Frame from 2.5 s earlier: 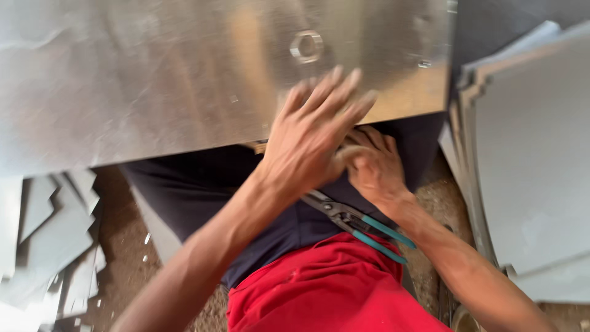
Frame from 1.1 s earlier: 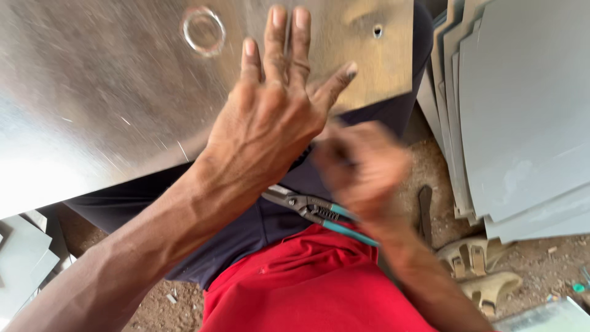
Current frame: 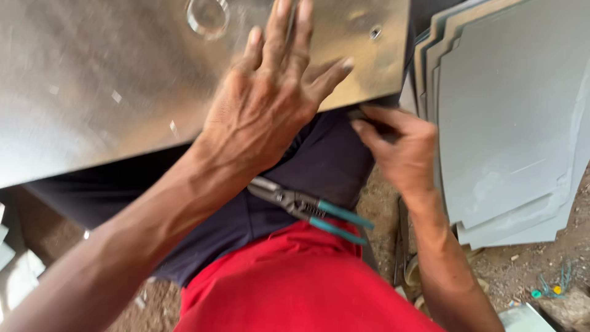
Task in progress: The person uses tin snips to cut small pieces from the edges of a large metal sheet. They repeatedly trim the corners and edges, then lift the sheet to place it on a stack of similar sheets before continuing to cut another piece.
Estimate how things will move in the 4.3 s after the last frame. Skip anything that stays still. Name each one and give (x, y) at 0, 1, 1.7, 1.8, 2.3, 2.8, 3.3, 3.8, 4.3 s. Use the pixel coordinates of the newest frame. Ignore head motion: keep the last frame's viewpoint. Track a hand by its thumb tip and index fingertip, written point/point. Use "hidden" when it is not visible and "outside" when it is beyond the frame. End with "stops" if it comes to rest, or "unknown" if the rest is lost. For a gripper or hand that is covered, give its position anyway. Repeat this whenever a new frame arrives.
large shiny metal sheet: (166, 69) (115, 133) (112, 148) (111, 152) (111, 156) (111, 113) (173, 87) (162, 88) (152, 86)
tin snips with teal handles: (302, 205) (289, 151) (273, 153) (264, 151) (266, 144) (311, 171) (325, 152) (304, 138) (298, 129)
small brown notched template plate: (358, 113) (318, 112) stops
left hand: (316, 90)/(355, 53) (176, 193)/(179, 175) (164, 200)/(184, 191) (161, 201)/(183, 191) (134, 199)/(142, 175) (229, 131)/(242, 117) (277, 107)/(284, 92) (263, 114)/(269, 106) (250, 119)/(262, 118)
right hand: (369, 118)/(381, 108) (345, 191)/(312, 164) (323, 187)/(297, 162) (316, 186)/(292, 161) (307, 166)/(310, 159) (311, 239)/(289, 201) (319, 215)/(301, 183) (290, 191)/(283, 185) (278, 177)/(281, 176)

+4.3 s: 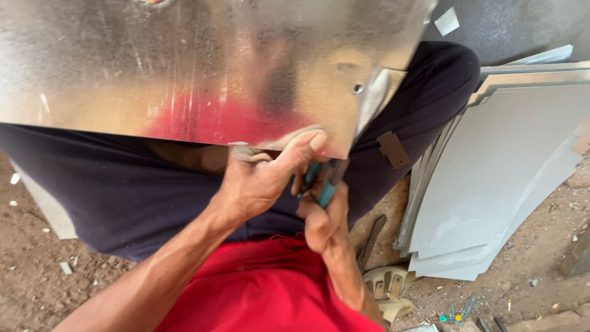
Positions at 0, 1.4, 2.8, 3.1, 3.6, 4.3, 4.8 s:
large shiny metal sheet: (207, 60) outside (168, 82) (112, 74) (75, 82) (82, 69) (101, 34)
tin snips with teal handles: (339, 157) (453, 179) (380, 204) (284, 161) (257, 160) (270, 150) (355, 161)
left hand: (313, 141)/(317, 139) (361, 102)/(361, 91) (172, 151)/(181, 148) (163, 182)/(143, 141) (138, 184)/(114, 140) (146, 203)/(137, 161) (248, 117)/(260, 109)
right hand: (308, 202)/(306, 199) (403, 230)/(395, 205) (396, 256)/(372, 219) (327, 214)/(299, 180) (297, 210)/(274, 178) (314, 193)/(313, 185) (350, 233)/(331, 204)

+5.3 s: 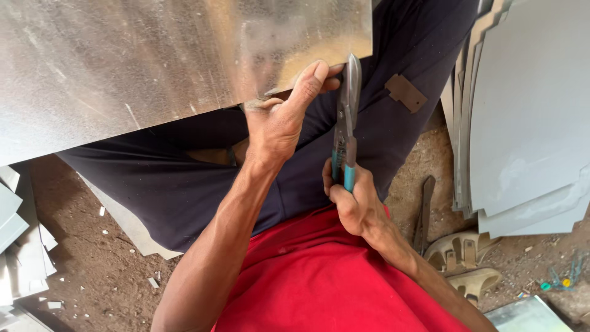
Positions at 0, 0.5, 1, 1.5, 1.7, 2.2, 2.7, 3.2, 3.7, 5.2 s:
large shiny metal sheet: (171, 55) (173, 60) (142, 66) (153, 65) (146, 59) (153, 46) (159, 44) (160, 39) (127, 59) (79, 143)
tin snips with teal handles: (346, 129) (382, 168) (338, 123) (342, 105) (319, 127) (351, 109) (400, 121) (385, 106) (384, 124) (268, 137)
left hand: (316, 78)/(321, 65) (112, 117)/(131, 123) (179, 92)/(219, 87) (214, 79)/(227, 68) (275, 62)/(278, 46) (295, 45)/(300, 36) (322, 48)/(327, 43) (321, 63)/(326, 49) outside (162, 130)/(178, 115)
right hand: (340, 187)/(328, 177) (370, 202)/(358, 199) (352, 175)/(340, 157) (348, 159)/(334, 146) (286, 191)/(278, 170) (337, 148)/(346, 134) (375, 186)/(365, 178) (361, 173)/(352, 163) (345, 172)/(341, 162) (257, 198)/(243, 179)

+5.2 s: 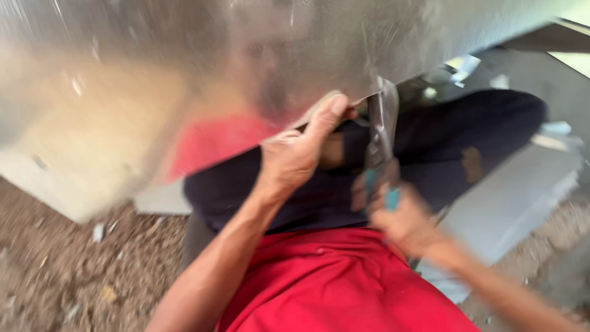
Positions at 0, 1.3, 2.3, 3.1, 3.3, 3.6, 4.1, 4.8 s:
large shiny metal sheet: (230, 65) (192, 40) (210, 49) (364, 15) (373, 3) outside outside outside
tin snips with teal handles: (380, 152) (387, 213) stops
thin metal scriber: hidden hidden hidden (495, 133) (501, 116) (514, 117) (537, 120) hidden
left hand: (338, 105)/(343, 95) (408, 65)/(404, 52) (140, 106)/(98, 85) (389, 140)/(381, 162) (403, 133)/(397, 150) (415, 131)/(405, 143) (440, 133)/(425, 150) (418, 134)/(406, 150)
right hand: (368, 207)/(348, 181) (422, 191)/(426, 182) (382, 121)/(394, 115) (494, 161)/(511, 154) (497, 135)/(509, 130) (523, 151)/(509, 140) (534, 156)/(526, 137) (537, 116)/(529, 109)

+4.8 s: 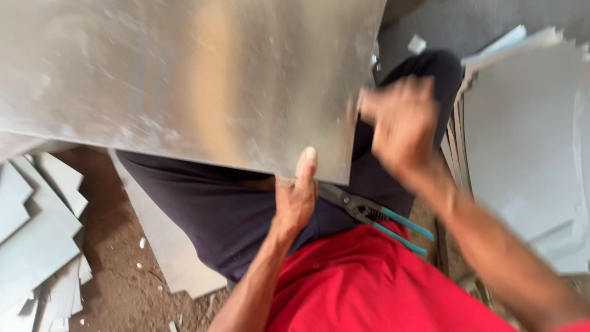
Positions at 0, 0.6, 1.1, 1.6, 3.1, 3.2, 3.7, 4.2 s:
large shiny metal sheet: (198, 69) (312, 61) (330, 77) (345, 86) (217, 116) (217, 116) (203, 113) (219, 105)
tin snips with teal handles: (363, 210) (376, 228) (416, 221) (409, 194) (319, 180) (316, 181) (292, 177) (296, 182)
wider metal offcut strip: hidden hidden hidden hidden hidden hidden (226, 182) (220, 199)
left hand: (315, 150)/(319, 165) (358, 142)/(356, 141) (412, 134)/(409, 133) (416, 131)/(417, 132) (226, 184)/(232, 182) (227, 184)/(233, 185) (232, 189)/(234, 191) (228, 204)/(231, 206)
right hand: (375, 100)/(364, 100) (422, 268)/(428, 253) (439, 261)/(415, 240) (425, 227)/(408, 220) (333, 208)/(323, 204) (329, 206)/(322, 204) (306, 205)/(301, 199) (314, 207)/(316, 205)

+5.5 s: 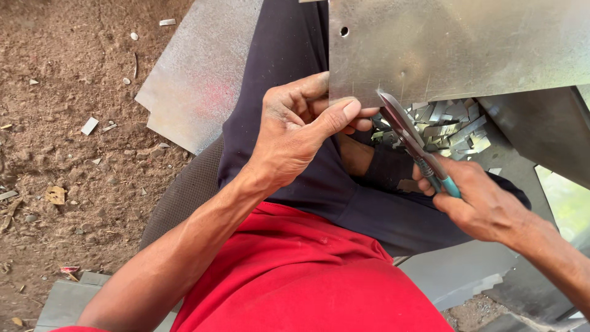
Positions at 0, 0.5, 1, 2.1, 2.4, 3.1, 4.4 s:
large shiny metal sheet: (452, 41) (479, 35) (540, 130) (490, 116) (467, 94) (448, 52) (436, 66)
tin snips with teal handles: (420, 152) (446, 172) (453, 245) (467, 230) (425, 217) (457, 171) (440, 152)
left hand: (352, 104)/(364, 84) (409, 69)/(400, 87) (533, 226)/(527, 221) (503, 212)/(494, 209) (448, 165)/(439, 156) (418, 123)/(416, 115) (417, 109)/(416, 105)
right hand: (437, 198)/(422, 177) (461, 227)/(437, 206) (422, 279)/(422, 244) (437, 243)/(431, 230) (429, 254)/(428, 250) (462, 223)/(444, 194) (428, 191)/(423, 184)

